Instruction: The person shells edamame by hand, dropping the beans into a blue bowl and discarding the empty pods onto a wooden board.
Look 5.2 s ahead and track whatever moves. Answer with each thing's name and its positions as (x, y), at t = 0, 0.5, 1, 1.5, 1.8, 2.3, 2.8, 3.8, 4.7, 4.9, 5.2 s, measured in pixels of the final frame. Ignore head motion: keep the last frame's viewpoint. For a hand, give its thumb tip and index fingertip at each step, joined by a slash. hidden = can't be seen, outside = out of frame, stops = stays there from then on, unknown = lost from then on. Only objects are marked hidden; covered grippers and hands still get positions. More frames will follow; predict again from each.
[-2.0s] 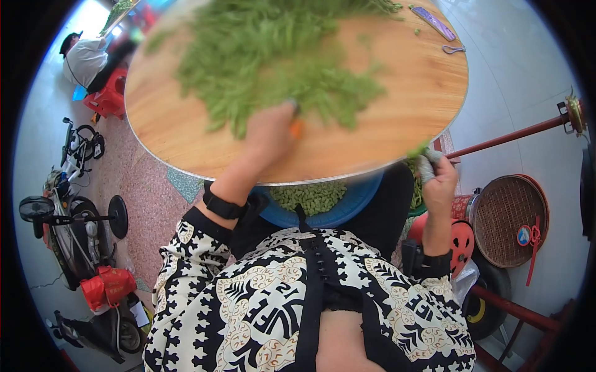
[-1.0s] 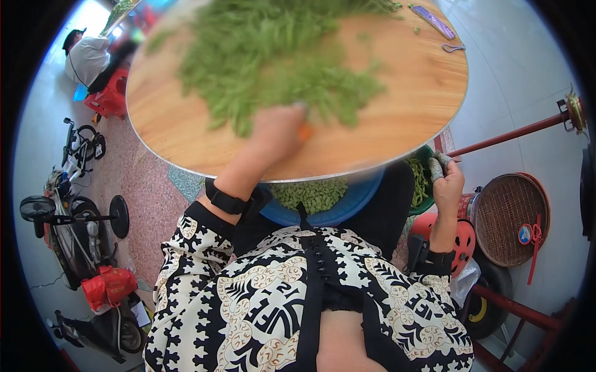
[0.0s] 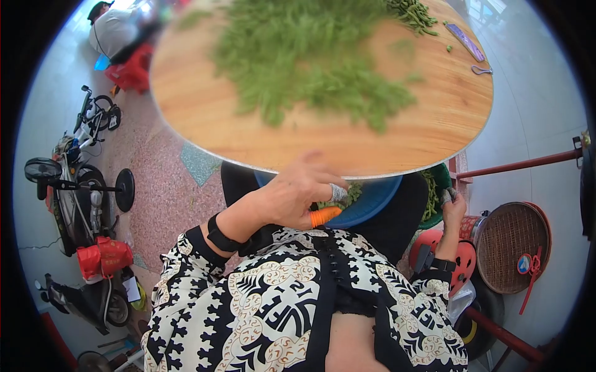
green edamame pod: hidden (276, 114) (321, 134) (335, 144) (335, 146) (336, 149) (341, 147) (343, 146) (346, 142) (339, 145) (335, 166)
left hand: (333, 203)/(338, 195) (268, 96)/(257, 90) (312, 134)/(314, 123) (326, 152)/(327, 141) (326, 157)/(324, 145) (330, 161)/(327, 148) (332, 152)/(337, 157) (337, 160)/(326, 152) (337, 150)/(334, 150) (337, 153)/(334, 153) (329, 146)/(328, 137)
right hand: (445, 193)/(448, 189) (427, 169)/(428, 158) (339, 140)/(331, 130) (356, 147)/(348, 142) (350, 152)/(343, 150) (345, 153)/(342, 150) (351, 150)/(348, 147) (348, 156)/(343, 154) (349, 153)/(346, 148) (346, 158)/(345, 155) (353, 168)/(348, 163)

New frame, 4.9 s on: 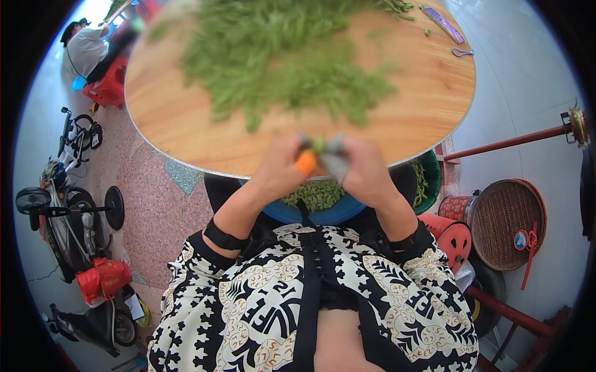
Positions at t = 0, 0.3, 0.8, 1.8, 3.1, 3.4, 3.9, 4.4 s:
green edamame pod: (319, 146) (317, 169) hidden hidden hidden hidden hidden hidden
left hand: (317, 154)/(315, 154) (308, 148)/(306, 139) (304, 176)/(313, 169) (248, 123)/(233, 118) (302, 164)/(295, 158) (293, 155)/(307, 164) (310, 160)/(303, 153) (287, 125)/(291, 130)
right hand: (327, 159)/(325, 156) (335, 169)/(330, 163) (329, 186)/(327, 180) (368, 174)/(365, 169) (317, 154)/(315, 153) (320, 153)/(314, 148) (319, 157)/(316, 156) (325, 155)/(323, 148)

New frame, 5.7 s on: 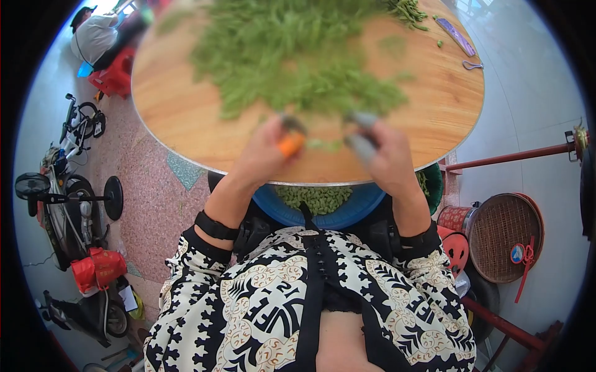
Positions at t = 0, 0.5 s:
left hand: (304, 136)/(303, 132) (312, 158)/(311, 144)
right hand: (355, 137)/(356, 117) (327, 167)/(329, 161)

